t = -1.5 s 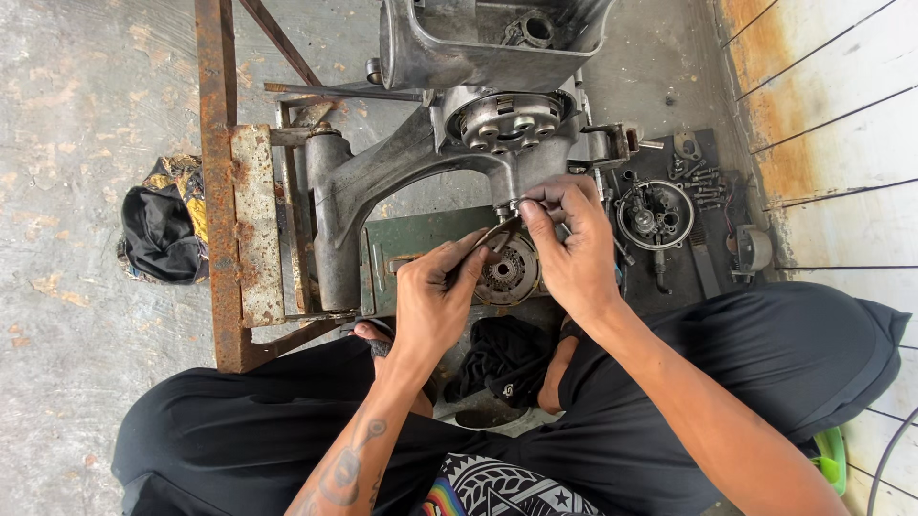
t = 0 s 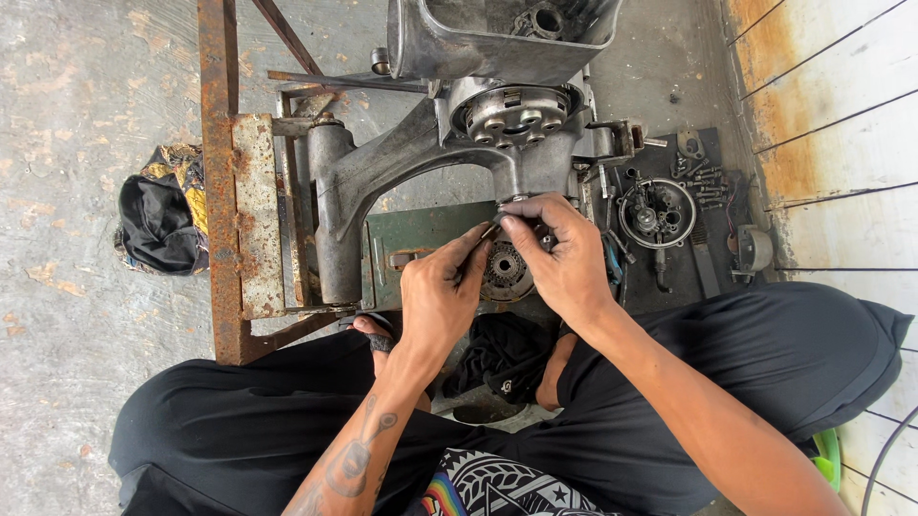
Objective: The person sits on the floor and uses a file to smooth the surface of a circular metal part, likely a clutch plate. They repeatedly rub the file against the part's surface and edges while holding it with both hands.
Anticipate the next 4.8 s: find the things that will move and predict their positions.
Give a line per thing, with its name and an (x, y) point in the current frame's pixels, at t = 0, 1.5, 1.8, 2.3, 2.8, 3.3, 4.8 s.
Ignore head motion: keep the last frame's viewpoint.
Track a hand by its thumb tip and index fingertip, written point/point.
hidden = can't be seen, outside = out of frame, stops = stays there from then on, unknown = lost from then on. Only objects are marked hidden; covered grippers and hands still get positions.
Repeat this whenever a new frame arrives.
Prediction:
dark clutch friction plate: (485, 238) (484, 239) (485, 240) (492, 247) (495, 237) (488, 236) (503, 242)
small dark abrasive file piece: (502, 216) (528, 195) (501, 219) (557, 190) (529, 203) (512, 208) (534, 202)
left hand: (483, 241)/(487, 225) (482, 243)/(492, 223) (488, 247)/(493, 231) (477, 242)/(483, 227) (499, 247)/(505, 229) (489, 244)/(496, 221) (495, 245)/(501, 232)
right hand: (511, 217)/(505, 210) (534, 201)/(516, 197) (506, 225)/(509, 215) (561, 193)/(558, 187) (543, 200)/(543, 194) (527, 207)/(518, 203) (544, 201)/(538, 199)

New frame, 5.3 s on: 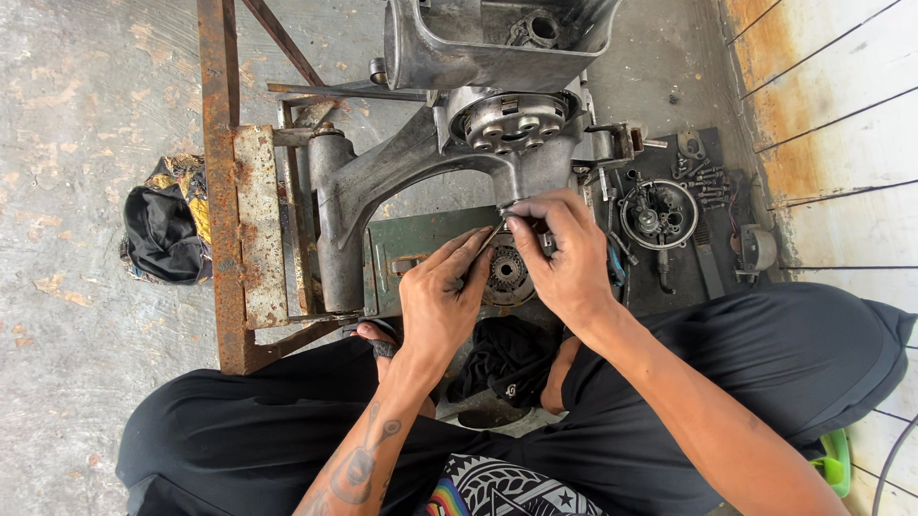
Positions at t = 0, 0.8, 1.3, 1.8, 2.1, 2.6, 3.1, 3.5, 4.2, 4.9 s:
dark clutch friction plate: (486, 244) (482, 244) (485, 242) (495, 252) (482, 246) (506, 258) (490, 245) (486, 249) (485, 255) (451, 271)
small dark abrasive file piece: (506, 216) (499, 228) (525, 203) (524, 209) (501, 219) (550, 195) (509, 216) (498, 220) (517, 204) (486, 248)
left hand: (488, 247)/(490, 228) (476, 251)/(489, 234) (485, 245)/(492, 232) (494, 253)/(501, 238) (487, 251)/(488, 235) (473, 243)/(484, 234) (492, 249)/(490, 239) (489, 252)/(491, 240) (468, 243)/(473, 236) (415, 270)/(427, 267)
right hand: (519, 217)/(519, 212) (507, 226)/(497, 222) (527, 208)/(519, 205) (534, 206)/(532, 202) (510, 221)/(504, 217) (556, 198)/(541, 195) (524, 215)/(519, 211) (502, 227)/(499, 220) (524, 205)/(522, 198) (491, 251)/(485, 248)

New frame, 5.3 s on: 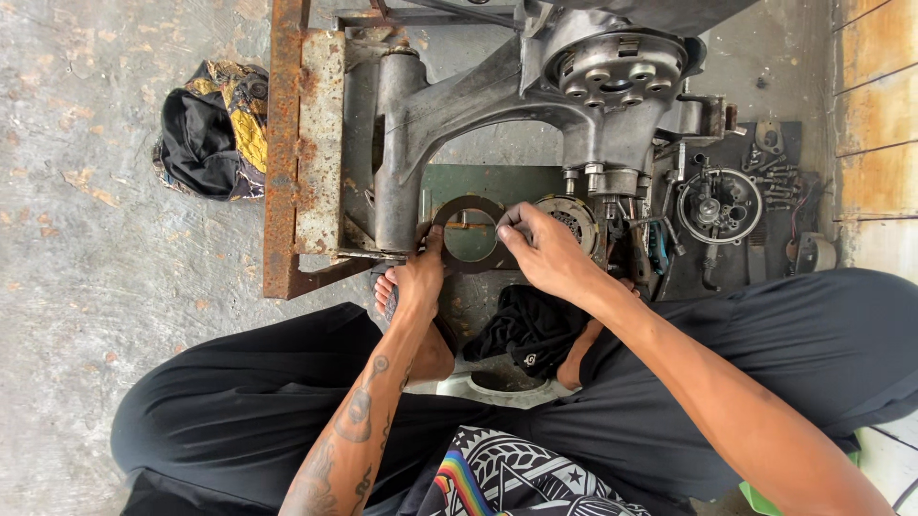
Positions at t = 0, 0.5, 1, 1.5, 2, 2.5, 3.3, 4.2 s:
dark clutch friction plate: (469, 234) (449, 218) (458, 221) (477, 221) stops
left hand: (438, 222)/(432, 217) (428, 238)/(406, 233) (455, 245)/(436, 223) (508, 234)/(502, 215) (526, 230)/(527, 220) (526, 232)/(526, 220) (526, 225)/(525, 222) (530, 225)/(530, 226)
right hand: (505, 235)/(498, 232) (471, 210)/(471, 205) (477, 216)/(479, 210) (540, 207)/(537, 208) (620, 250)/(616, 252) (610, 266)/(603, 267) (610, 257)/(602, 262) (607, 257)/(593, 262)

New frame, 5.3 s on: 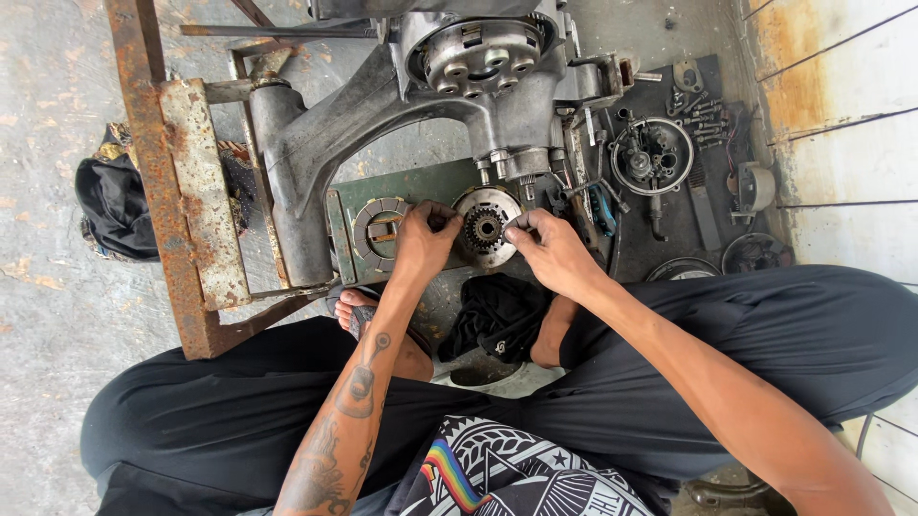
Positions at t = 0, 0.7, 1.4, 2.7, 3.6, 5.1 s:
steel clutch plate with inner teeth: (486, 228) (472, 201) outside outside (437, 27) (438, 41)
small dark abrasive file piece: (512, 225) (503, 190) outside outside (459, 39) (411, 59)
left hand: (460, 221)/(453, 218) (443, 218)/(405, 180) outside (329, 56)/outside (414, 95)/(415, 52) (365, 87)/(363, 64)
right hand: (512, 232)/(509, 234) (504, 199)/(501, 203) unknown

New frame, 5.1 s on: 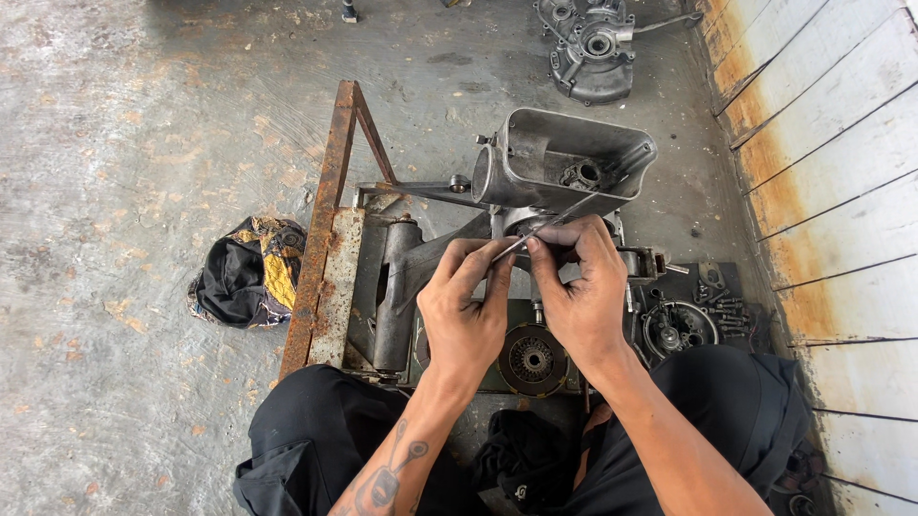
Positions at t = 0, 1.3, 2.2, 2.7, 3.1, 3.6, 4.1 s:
steel clutch plate with inner teeth: (538, 231) (529, 219) (524, 217) (527, 217) (535, 226) (530, 217) (529, 216)
left hand: (505, 250)/(509, 241) (494, 244)/(498, 236) (492, 243)/(492, 228) (498, 245)/(500, 234) (506, 249)/(508, 238) (497, 247)/(499, 233) (503, 248)/(501, 236)

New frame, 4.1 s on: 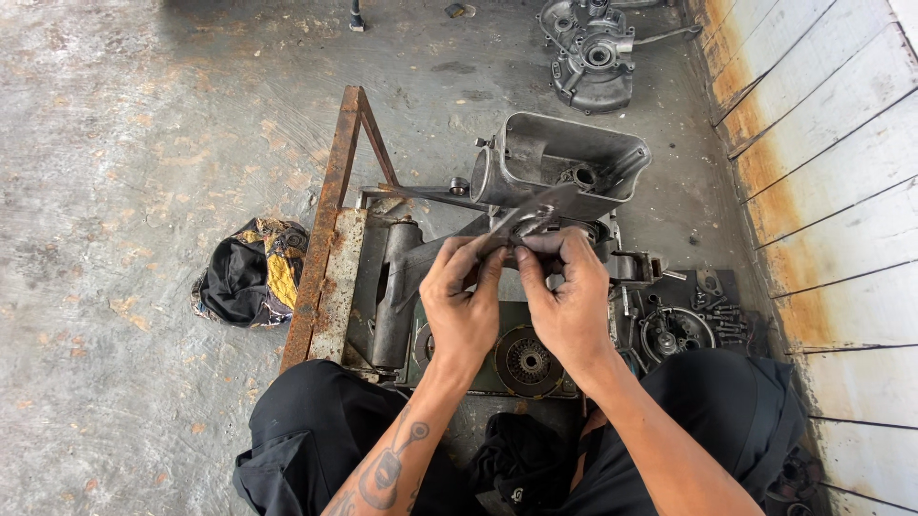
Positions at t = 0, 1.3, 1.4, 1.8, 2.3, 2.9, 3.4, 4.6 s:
steel clutch plate with inner teeth: (528, 219) (531, 223) (511, 217) (528, 208) (529, 213) (527, 219) (537, 226) (541, 233)
small dark abrasive file piece: (518, 247) (518, 245) (512, 250) (548, 229) (554, 228) (547, 232) (524, 240) (523, 243)
left hand: (502, 250)/(501, 238) (503, 250)/(504, 241) (492, 245)/(494, 235) (508, 243)/(504, 234) (510, 250)/(503, 241) (500, 245)/(497, 240) (503, 249)/(500, 249) (504, 253)/(502, 260)
right hand: (526, 246)/(530, 244) (526, 251)/(524, 250) (521, 258)/(520, 255) (555, 238)/(550, 233) (557, 230)/(557, 230) (559, 232)/(561, 229) (526, 244)/(531, 243) (528, 245)/(526, 244)

